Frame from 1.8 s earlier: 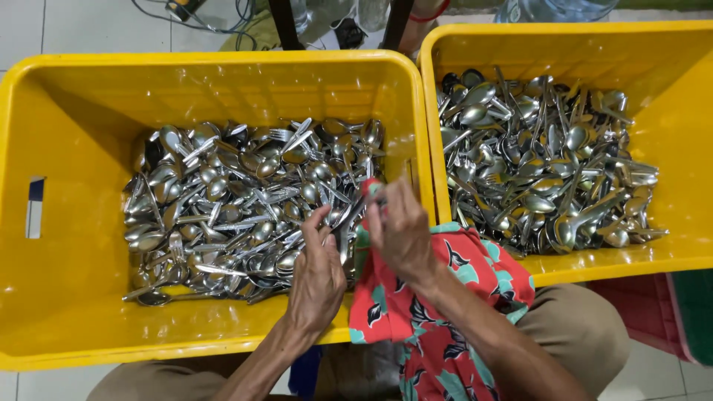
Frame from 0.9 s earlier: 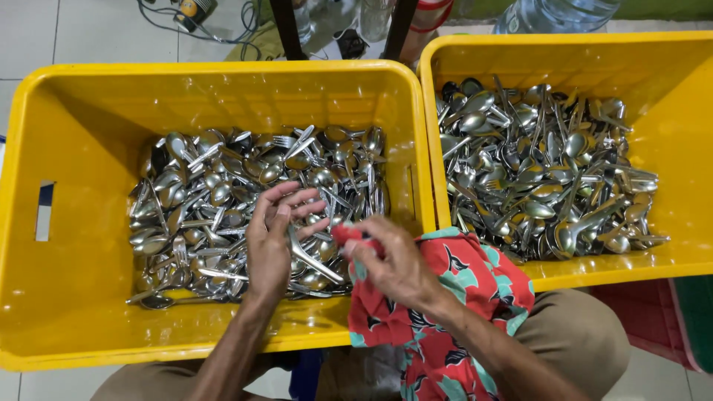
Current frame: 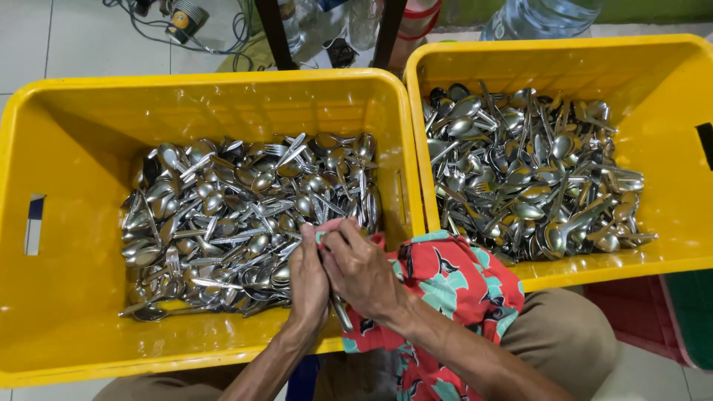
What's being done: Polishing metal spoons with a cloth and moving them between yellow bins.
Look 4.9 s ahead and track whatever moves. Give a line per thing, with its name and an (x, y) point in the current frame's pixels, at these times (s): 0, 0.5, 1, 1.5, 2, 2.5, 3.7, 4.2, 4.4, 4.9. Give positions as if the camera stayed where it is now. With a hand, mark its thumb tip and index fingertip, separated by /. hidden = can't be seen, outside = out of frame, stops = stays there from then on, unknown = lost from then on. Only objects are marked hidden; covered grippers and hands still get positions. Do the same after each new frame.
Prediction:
metal spoon: (332, 287) (317, 279) (322, 242) (346, 246) (302, 245) hidden hidden hidden hidden hidden
metal spoon: hidden hidden hidden hidden hidden hidden (260, 179) (216, 202) (251, 203) (324, 219)
left hand: (301, 228)/(340, 223) (280, 217)/(326, 222) (311, 234)/(330, 224) (350, 249)/(355, 269) (276, 210)/(328, 197) (280, 220)/(286, 210) (261, 179)/(260, 185) (204, 206)/(211, 212) (240, 209)/(241, 216) (294, 230)/(298, 232)
right hand: (322, 247)/(320, 242) (324, 262)/(328, 251) (349, 239)/(350, 232) (355, 215)/(349, 210) (318, 265)/(318, 255) (325, 307)/(320, 299) (316, 324)/(325, 314) (324, 299)/(321, 298) (334, 264)/(329, 257) (343, 220)/(335, 205)

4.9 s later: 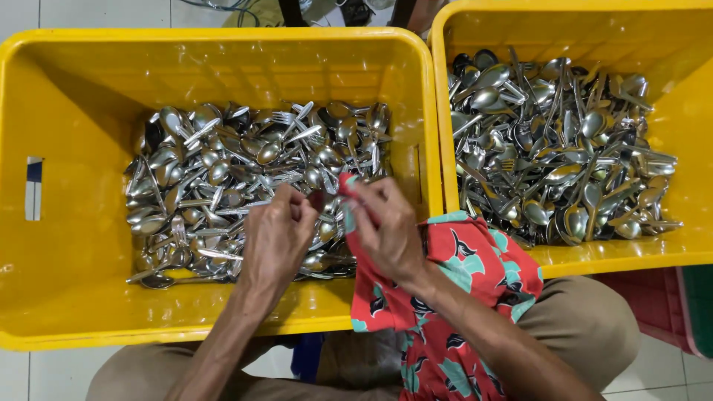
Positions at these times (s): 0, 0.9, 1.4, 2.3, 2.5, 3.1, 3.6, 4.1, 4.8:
metal spoon: (332, 198) (309, 199) (329, 231) (301, 219) (304, 232) (345, 244) (319, 231) (355, 245) (329, 236)
left hand: (300, 208)/(304, 210) (259, 208)/(263, 207) (270, 209)/(283, 208) (241, 193)/(249, 195) (248, 202)/(257, 203) (303, 212)/(311, 213) (271, 197)/(279, 199) (319, 217)/(328, 221) (289, 198)/(297, 200)
right hand: (353, 200)/(344, 183) (381, 189)/(384, 174) (374, 218)/(368, 206) (363, 260)/(360, 259) (382, 211)/(378, 220) (349, 255)/(352, 261) (372, 260)/(374, 285) (362, 247)/(354, 269) (365, 263)/(360, 264)

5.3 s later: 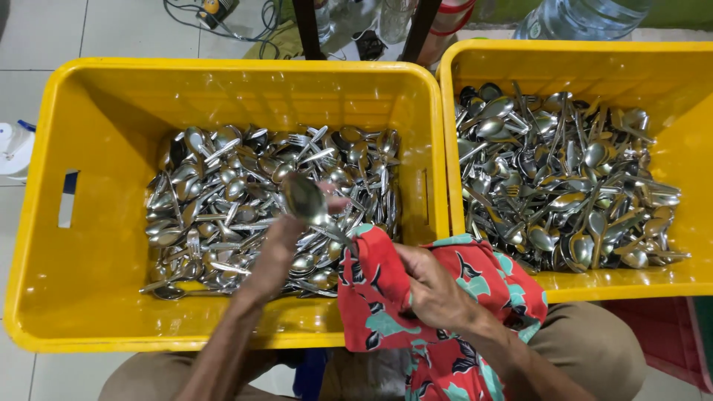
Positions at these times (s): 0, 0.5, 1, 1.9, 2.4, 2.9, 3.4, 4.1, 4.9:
red floral cloth: (440, 312) (423, 305) (436, 315) (425, 309) (435, 313) (437, 310) (441, 308) (443, 311) (450, 311)
metal spoon: (332, 229) (374, 181) (341, 214) (380, 229) (366, 245) (367, 239) (372, 235) (332, 244) (329, 257)
left hand: (300, 212)/(345, 202) (323, 242)/(347, 233) (350, 238)/(371, 245) (315, 245)/(331, 246) (340, 232)/(344, 252) (347, 231)/(350, 236) (343, 242)/(352, 257) (336, 228)/(356, 223) (335, 238)/(336, 214)
right hand: (375, 276)/(373, 280) (393, 226)/(389, 250) (401, 228)/(394, 238) (390, 238)/(381, 240) (372, 262)/(367, 268) (370, 256)/(369, 266) (368, 254)/(366, 266) (347, 267)/(346, 226) (397, 221)/(388, 196)

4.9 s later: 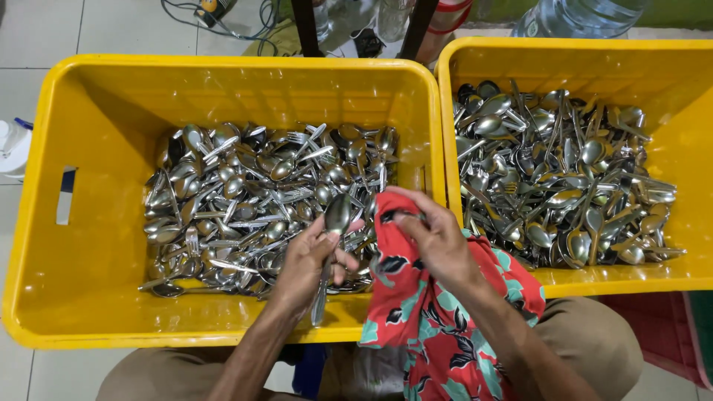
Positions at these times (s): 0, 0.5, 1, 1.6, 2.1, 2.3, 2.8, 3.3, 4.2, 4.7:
red floral cloth: (448, 306) (449, 311) (451, 312) (448, 308) (454, 309) (451, 312) (447, 310) (444, 314) (429, 325) (422, 322)
metal spoon: (328, 254) (343, 231) (356, 232) (363, 235) (352, 267) (351, 272) (289, 157) hidden hidden hidden
left hand: (333, 235)/(335, 211) (338, 248)/(350, 227) (353, 261)/(365, 237) (355, 266)/(369, 232) (336, 233)/(345, 215) (338, 223)/(353, 220) (243, 137)/(247, 132) (377, 271)/(383, 261) (348, 277)/(364, 242) (343, 222)/(348, 202)
right hand: (396, 217)/(386, 192) (377, 211)/(372, 198) (365, 239)/(361, 219) (377, 222)/(386, 188) (376, 234)/(366, 217) (364, 237)/(349, 234) (357, 283)/(344, 261) (386, 250)/(375, 222) (436, 246)/(413, 236) (431, 271)/(396, 241)

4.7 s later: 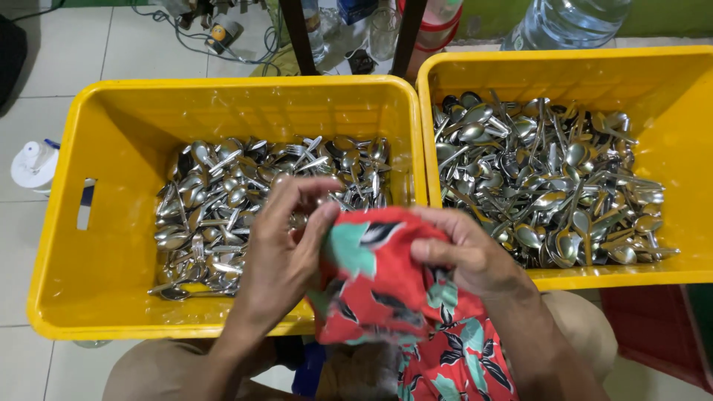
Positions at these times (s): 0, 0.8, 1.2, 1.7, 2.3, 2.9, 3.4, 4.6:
red floral cloth: (407, 299) (427, 303) (486, 256) (454, 303) (453, 302) (458, 303) (456, 302) (443, 306)
metal spoon: hidden hidden hidden hidden (276, 183) (295, 193) (373, 197) (365, 264)
left hand: (336, 208)/(341, 191) (375, 251)/(383, 256) (460, 354)/(486, 332) (283, 197)/(288, 190) (273, 190)/(272, 195) (274, 189)/(272, 208) (330, 220)/(335, 243) (308, 239)/(306, 266)
right hand: (416, 254)/(386, 228) (435, 258)/(368, 222) (509, 205)/(488, 192) (369, 251)/(365, 259) (357, 268)/(360, 282) (376, 216)/(366, 211) (361, 206)/(357, 199) (380, 245)/(373, 243)

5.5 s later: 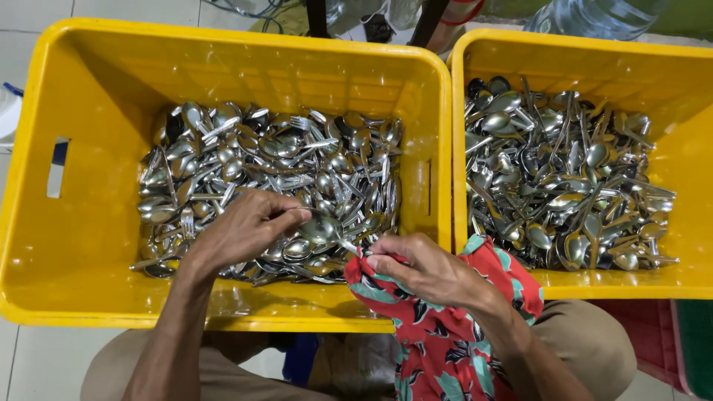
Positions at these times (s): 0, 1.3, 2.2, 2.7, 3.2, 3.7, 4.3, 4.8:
red floral cloth: (448, 312) (449, 311) (460, 314) (463, 315) (465, 315) stops
metal spoon: (348, 245) (334, 213) (368, 213) (372, 226) (371, 228) stops
left hand: (301, 210)/(293, 241) (330, 214)/(353, 221) (357, 235)/(371, 260) (360, 243)/(371, 266) (355, 239)/(370, 262) (359, 241)/(371, 263) (364, 242)/(371, 261) (365, 246)/(376, 254)
right hand: (378, 264)/(375, 277) (354, 242)/(350, 253) (365, 214)/(369, 214) (385, 205)/(388, 212) (405, 198)/(405, 203) (378, 211)/(386, 221) (385, 204)/(387, 202) (370, 222)/(377, 227)

